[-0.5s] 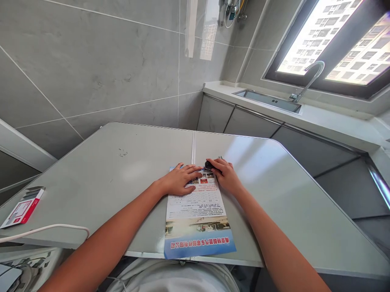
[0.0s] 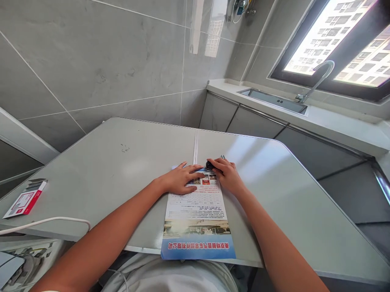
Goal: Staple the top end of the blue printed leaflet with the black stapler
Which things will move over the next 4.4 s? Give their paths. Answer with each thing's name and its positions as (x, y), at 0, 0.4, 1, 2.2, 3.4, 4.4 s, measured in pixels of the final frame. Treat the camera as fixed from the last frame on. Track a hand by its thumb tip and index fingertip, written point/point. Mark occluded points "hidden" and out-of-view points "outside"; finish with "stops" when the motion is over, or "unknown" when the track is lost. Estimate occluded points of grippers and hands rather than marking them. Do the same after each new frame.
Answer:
black stapler: (211, 165) (210, 167) (211, 166) (208, 168) (226, 162) (211, 188)
blue printed leaflet: (197, 212) (198, 212) (197, 212) (195, 213) (187, 206) (216, 201)
left hand: (195, 189)/(208, 178) (196, 189)/(207, 178) (196, 189)/(207, 178) (195, 189)/(205, 178) (191, 179)/(197, 170) (165, 157)/(167, 157)
right hand: (216, 169)/(207, 160) (215, 169)/(204, 162) (215, 170)/(205, 162) (216, 172)/(204, 165) (234, 166)/(230, 160) (218, 199)/(210, 187)

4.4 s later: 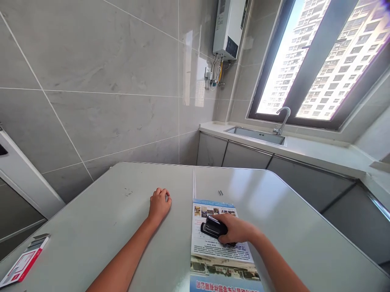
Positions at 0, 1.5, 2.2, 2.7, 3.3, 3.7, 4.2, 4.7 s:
black stapler: (216, 230) (228, 231) (227, 235) (201, 233) (162, 222) (165, 227) stops
blue printed leaflet: (221, 246) (227, 240) (227, 240) (205, 239) (165, 237) (166, 239) (165, 243) (167, 244)
left hand: (167, 197)/(169, 197) (158, 194)/(156, 188) (159, 194)/(156, 188) (159, 195)/(157, 188) (153, 192)/(155, 191) (163, 198)/(165, 199) stops
right hand: (223, 242)/(213, 228) (247, 196)/(250, 202) (235, 232)/(219, 218) (204, 245)/(193, 222) (163, 232)/(160, 227) (187, 200)/(185, 204) (193, 199)/(192, 203) (192, 198)/(191, 198)

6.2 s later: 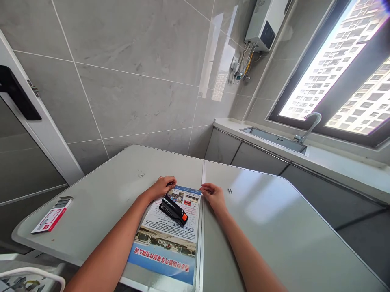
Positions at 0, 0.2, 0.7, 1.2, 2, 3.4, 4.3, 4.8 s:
short metal staple strips: (230, 191) (230, 191) (230, 191) (230, 191) (230, 191) (229, 190) (183, 178) (182, 178)
right hand: (201, 190)/(201, 187) (202, 188)/(202, 187) (198, 189)/(199, 188) (201, 190)/(202, 189) (195, 191)/(196, 187) (228, 190)/(224, 189) (187, 178)/(184, 177) (271, 206)/(272, 212)

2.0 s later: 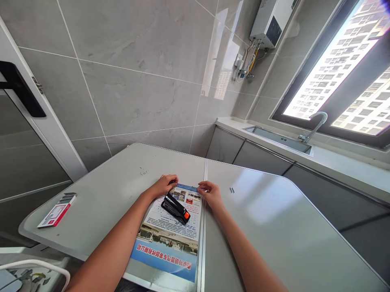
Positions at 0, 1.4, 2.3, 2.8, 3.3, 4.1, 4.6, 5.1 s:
black stapler: (175, 209) (175, 209) (175, 209) (175, 209) (175, 209) (175, 209) (175, 209) (192, 211)
blue printed leaflet: (172, 227) (172, 227) (172, 227) (172, 227) (172, 227) (172, 227) (174, 225) (192, 228)
short metal staple strips: (232, 190) (231, 189) (185, 176) stops
right hand: (197, 189)/(198, 186) (231, 189)/(226, 188) (189, 176)/(186, 175) (273, 206)/(275, 212) (275, 208)/(276, 213) (227, 205)/(226, 209) (197, 213)/(195, 213) (212, 217)/(210, 218)

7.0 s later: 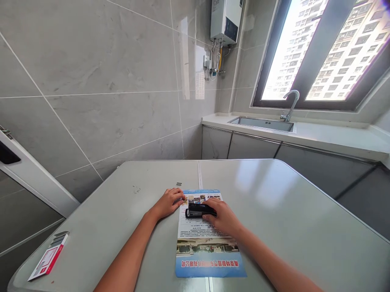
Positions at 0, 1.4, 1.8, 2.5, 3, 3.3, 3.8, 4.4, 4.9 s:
black stapler: (200, 211) (200, 211) (197, 210) (197, 207) (205, 204) (203, 214) stops
short metal staple strips: hidden hidden hidden hidden hidden hidden (191, 201) (199, 209) (212, 189)
left hand: (183, 201)/(187, 201) (187, 218)/(184, 212) (187, 218)/(184, 212) (183, 192)/(190, 199) (178, 193)/(181, 188) (179, 188)/(181, 184) (190, 202)/(190, 192) (200, 214)/(196, 204) (182, 188)/(184, 188)
right hand: (205, 217)/(201, 209) (218, 208)/(233, 212) (201, 215)/(198, 203) (204, 214)/(196, 212) (211, 207)/(205, 200) (207, 220)/(203, 209) (200, 217)/(195, 206) (204, 210)/(199, 210) (218, 193)/(215, 195)

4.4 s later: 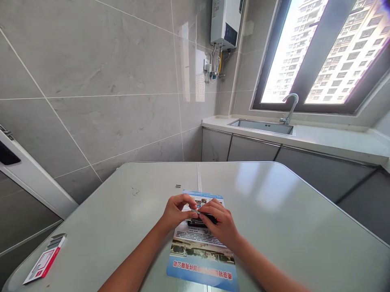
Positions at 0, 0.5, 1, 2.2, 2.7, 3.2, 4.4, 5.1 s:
black stapler: (202, 220) (204, 219) (204, 219) (204, 211) (206, 207) (206, 209) (207, 216) (210, 209)
short metal staple strips: (197, 212) (211, 192) (236, 193) (232, 188) stops
left hand: (198, 217)/(194, 207) (181, 191)/(183, 190) (176, 196)/(181, 189) (179, 191)/(183, 193) (190, 207)/(195, 204) (192, 211)/(195, 209) (195, 217)/(195, 209) (196, 211)/(196, 203)
right hand: (202, 213)/(197, 213) (216, 195)/(214, 198) (237, 193)/(232, 195) (206, 219)/(201, 208) (211, 215)/(206, 204) (210, 216)/(204, 205) (207, 221)/(205, 211) (210, 213)/(208, 204)

